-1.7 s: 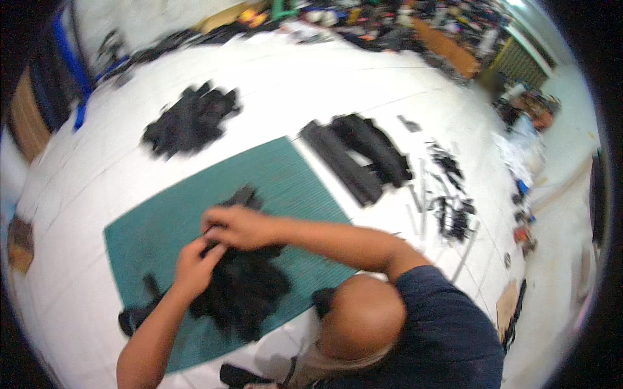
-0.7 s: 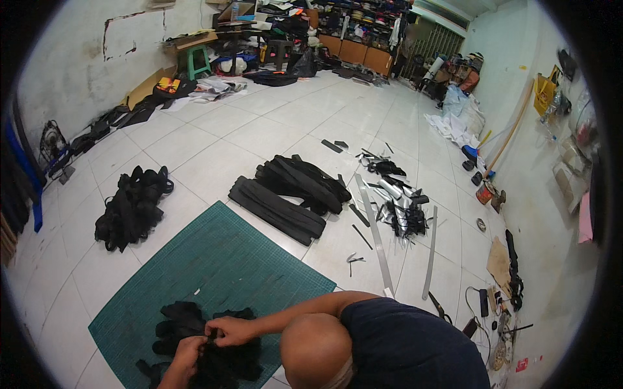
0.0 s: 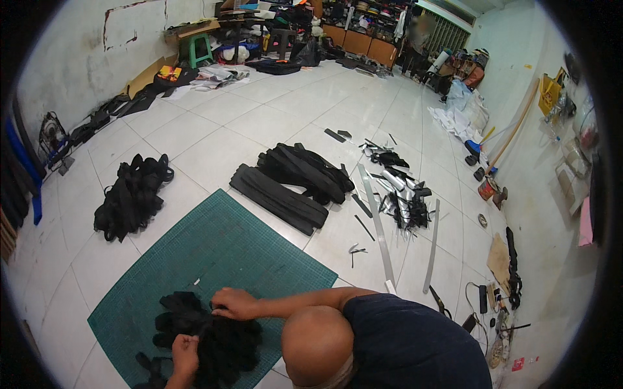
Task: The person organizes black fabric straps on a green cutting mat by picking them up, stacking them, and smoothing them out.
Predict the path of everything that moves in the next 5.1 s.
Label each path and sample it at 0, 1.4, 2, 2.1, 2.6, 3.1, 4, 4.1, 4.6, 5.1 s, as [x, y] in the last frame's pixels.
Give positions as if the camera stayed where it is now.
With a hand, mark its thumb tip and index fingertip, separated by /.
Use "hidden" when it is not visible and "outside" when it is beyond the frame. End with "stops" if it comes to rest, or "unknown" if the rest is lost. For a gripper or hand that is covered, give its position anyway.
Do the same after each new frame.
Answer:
long black tying strap: [151, 370] [156, 370] [153, 370] [154, 369] [153, 370] [150, 370] [152, 373] [158, 375] [154, 370] [130, 359]
left hand: [196, 338]/[196, 339] [206, 344]/[207, 346] [208, 345]/[203, 343] [207, 343]/[202, 341] [202, 340]/[204, 343] [201, 353]/[196, 353] [131, 344]/[131, 350] [148, 344]/[146, 349] [141, 347]/[138, 349] [88, 324]/[86, 327]
right hand: [216, 313]/[218, 307] [207, 338]/[201, 335] [213, 340]/[210, 335] [214, 339]/[211, 333] [212, 339]/[212, 335] [213, 336]/[204, 326] [221, 331]/[223, 325] [221, 332]/[213, 319] [233, 338]/[216, 304] [226, 322]/[214, 296]

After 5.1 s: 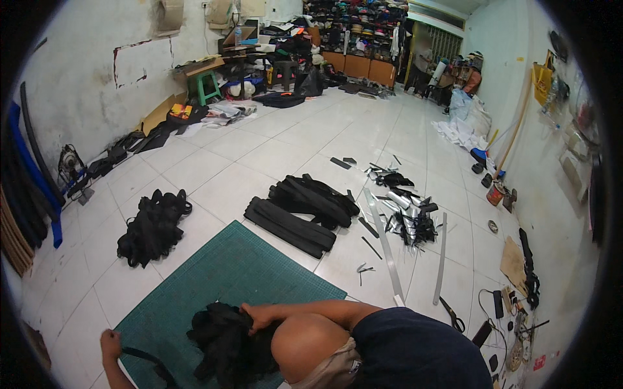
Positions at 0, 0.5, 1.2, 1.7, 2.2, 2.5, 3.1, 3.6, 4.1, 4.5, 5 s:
ruffled bundle of black straps: [232, 345] [241, 346] [235, 342] [257, 296] [154, 196] [165, 221] stops
long black tying strap: [156, 368] [168, 374] [162, 371] [174, 379] [179, 380] [172, 383] [162, 362] [144, 322] [130, 305] [197, 341] [216, 331]
left hand: [118, 334]/[115, 337] [137, 365]/[133, 368] [139, 369]/[134, 367] [147, 355]/[144, 358] [155, 355]/[152, 357] [146, 346]/[143, 349] [149, 306]/[153, 315] [140, 353]/[137, 352] unknown
right hand: [249, 335]/[239, 313] [257, 342]/[253, 318] [258, 342]/[247, 322] [259, 300]/[234, 280] [143, 182]/[130, 156] [141, 274]/[136, 259] [159, 317]/[149, 302] [174, 240]/[177, 234] [213, 224]/[218, 220] [291, 284]/[294, 281] [303, 241]/[310, 232]

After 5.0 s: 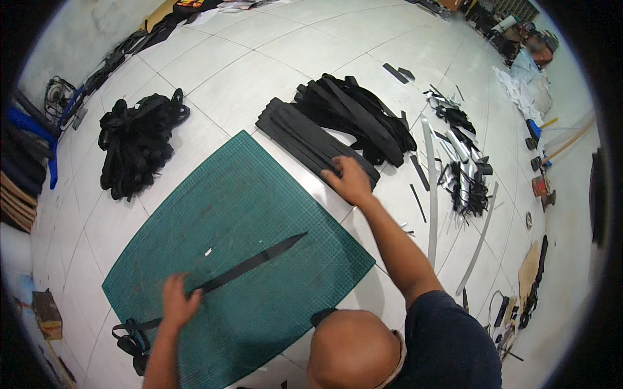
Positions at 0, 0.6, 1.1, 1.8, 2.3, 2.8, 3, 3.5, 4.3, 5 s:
flat bundle of folded black straps: [313, 143] [309, 149] [310, 155] [311, 152] [309, 152] [302, 150] [311, 148] stops
left hand: [198, 294]/[185, 276] [255, 254]/[236, 246] [260, 256]/[240, 247] [263, 255]/[243, 248] [262, 255]/[242, 247] [261, 257]/[242, 248] [260, 257]/[241, 249] [260, 258]/[240, 250] [261, 259]/[241, 251] [259, 255]/[239, 246]
right hand: [325, 175]/[336, 162] [293, 120]/[297, 105] [286, 120]/[279, 105] [279, 117]/[287, 102] [278, 119]/[273, 104] [267, 129]/[267, 110] [299, 105]/[299, 94] [325, 100]/[324, 85] [425, 80]/[421, 73] [305, 77]/[313, 69]

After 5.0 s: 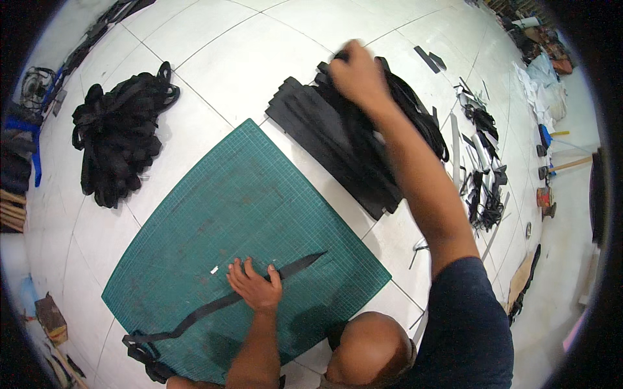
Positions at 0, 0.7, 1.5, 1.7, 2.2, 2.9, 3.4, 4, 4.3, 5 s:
long black tying strap: [200, 313] [200, 313] [200, 313] [200, 313] [200, 313] [200, 313] [200, 313] [182, 341] [178, 351] [191, 385]
flat bundle of folded black straps: [333, 148] [333, 134] [337, 146] [337, 149] [329, 177] outside [247, 307] [257, 294] [257, 294] [264, 333]
loose bundle of looped black straps: [394, 107] [381, 110] stops
left hand: [269, 267]/[247, 259] [272, 269]/[250, 261] [271, 269]/[249, 260] [270, 270]/[248, 261] [272, 267]/[248, 258] [199, 363]/[204, 291] [223, 318]/[236, 304] [207, 305]/[201, 295] [212, 313]/[209, 308] [248, 329]/[251, 324]
right hand: [338, 61]/[348, 51] [275, 126]/[301, 77] [268, 124]/[288, 99] [267, 122]/[288, 98] [295, 125]/[313, 99] outside [212, 265]/[209, 242] [300, 269]/[300, 254] [302, 280]/[308, 274] [258, 339]/[252, 334]

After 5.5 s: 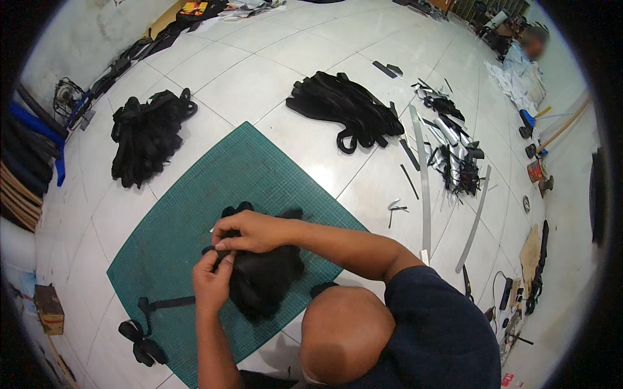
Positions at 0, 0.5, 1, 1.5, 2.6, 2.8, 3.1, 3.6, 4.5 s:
long black tying strap: [170, 303] [162, 306] [161, 319] [167, 314] stops
flat bundle of folded black straps: [263, 265] [252, 270] [244, 264] [253, 264] [254, 269] [254, 272] [254, 268] [257, 272] [108, 111]
left hand: [229, 258]/[231, 256] [244, 266]/[242, 264] [243, 260]/[250, 262] [228, 275]/[226, 277] [249, 267]/[245, 267] [244, 265]/[244, 265] [246, 263]/[248, 263] [248, 272]/[245, 269] [202, 265]/[202, 270]
right hand: [222, 250]/[221, 244] [244, 255]/[242, 243] [254, 273]/[246, 256] [272, 248]/[274, 242] [256, 264]/[251, 259] [255, 261]/[252, 251] [255, 267]/[251, 259] [257, 279]/[263, 284] [118, 126]/[124, 111]

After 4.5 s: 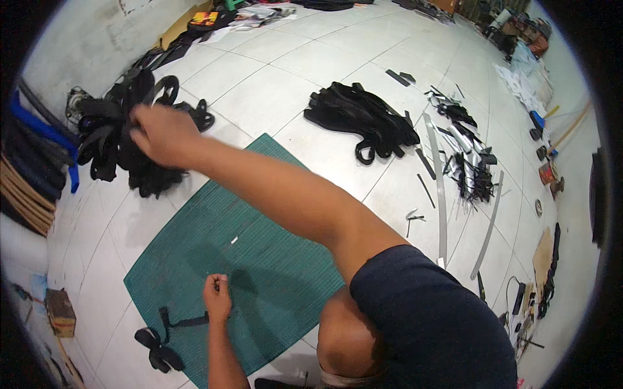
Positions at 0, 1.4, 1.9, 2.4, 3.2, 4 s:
long black tying strap: [183, 323] [223, 292] stops
flat bundle of folded black straps: [127, 122] [163, 151] stops
loose bundle of looped black straps: [362, 119] [351, 138] [349, 151] [345, 156] stops
left hand: [223, 276]/[223, 280] [275, 224]/[266, 224] [280, 226]/[267, 223] [285, 225]/[270, 222] stops
right hand: [140, 140]/[146, 125] [360, 144]/[374, 133] [365, 135]/[384, 121] [344, 121]/[350, 114] [344, 118]/[350, 114] [386, 98]/[384, 107]

